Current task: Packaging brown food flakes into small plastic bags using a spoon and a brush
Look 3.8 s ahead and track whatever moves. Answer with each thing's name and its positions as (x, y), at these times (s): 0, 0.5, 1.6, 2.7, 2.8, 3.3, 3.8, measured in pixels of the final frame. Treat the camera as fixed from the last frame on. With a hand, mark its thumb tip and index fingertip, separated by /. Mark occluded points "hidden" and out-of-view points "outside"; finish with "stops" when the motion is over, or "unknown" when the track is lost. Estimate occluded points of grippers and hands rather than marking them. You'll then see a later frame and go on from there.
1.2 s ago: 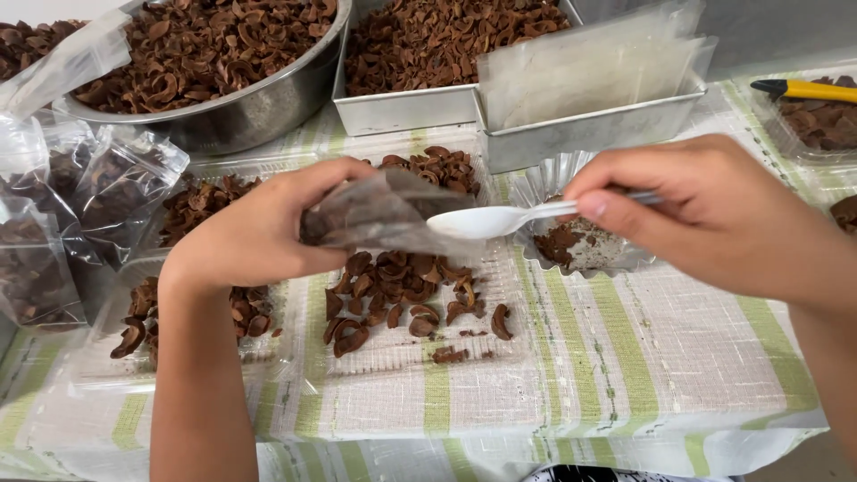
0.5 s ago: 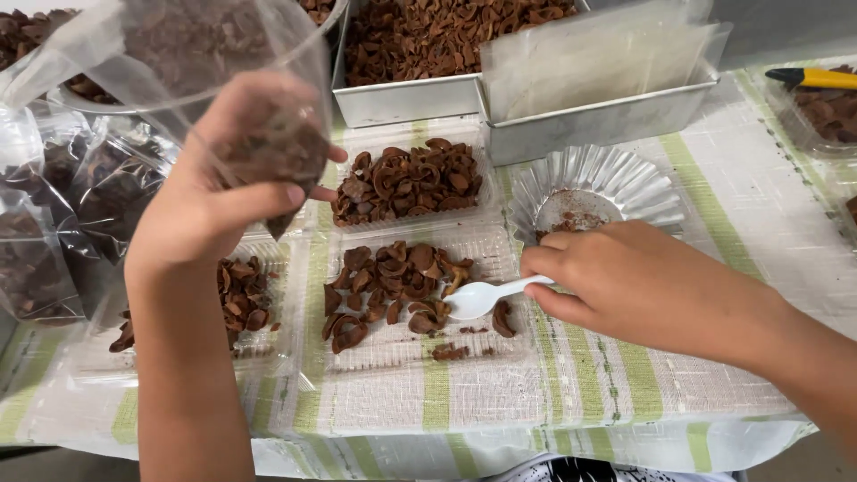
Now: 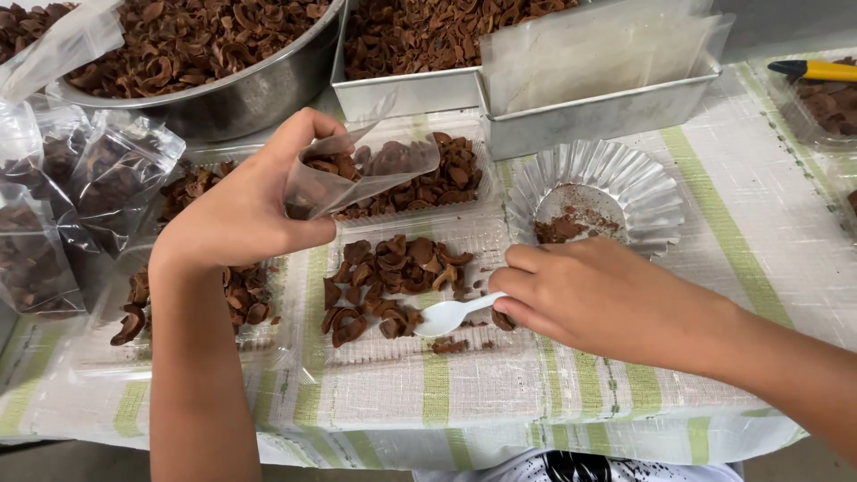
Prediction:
small clear plastic bag with brown flakes: (355, 171) (366, 177) (381, 190) (380, 184) (381, 184) (381, 189) (391, 202)
white plastic spoon: (462, 311) (487, 296) (513, 224) (448, 281) (452, 272) (507, 229) (509, 245)
small brown flake with stem: hidden hidden hidden hidden (424, 261) (452, 229) hidden
left hand: (329, 226)/(346, 158) (329, 229)/(343, 170) (335, 245)/(359, 190) (333, 236)/(353, 190) (332, 235)/(352, 188) (335, 241)/(360, 188) (340, 245)/(369, 194)
right hand: (506, 308)/(506, 295) (550, 278)/(547, 282) (583, 228)/(569, 212) (500, 287)/(506, 274) (502, 283)/(508, 268) (578, 224)/(555, 212) (583, 236)/(551, 235)

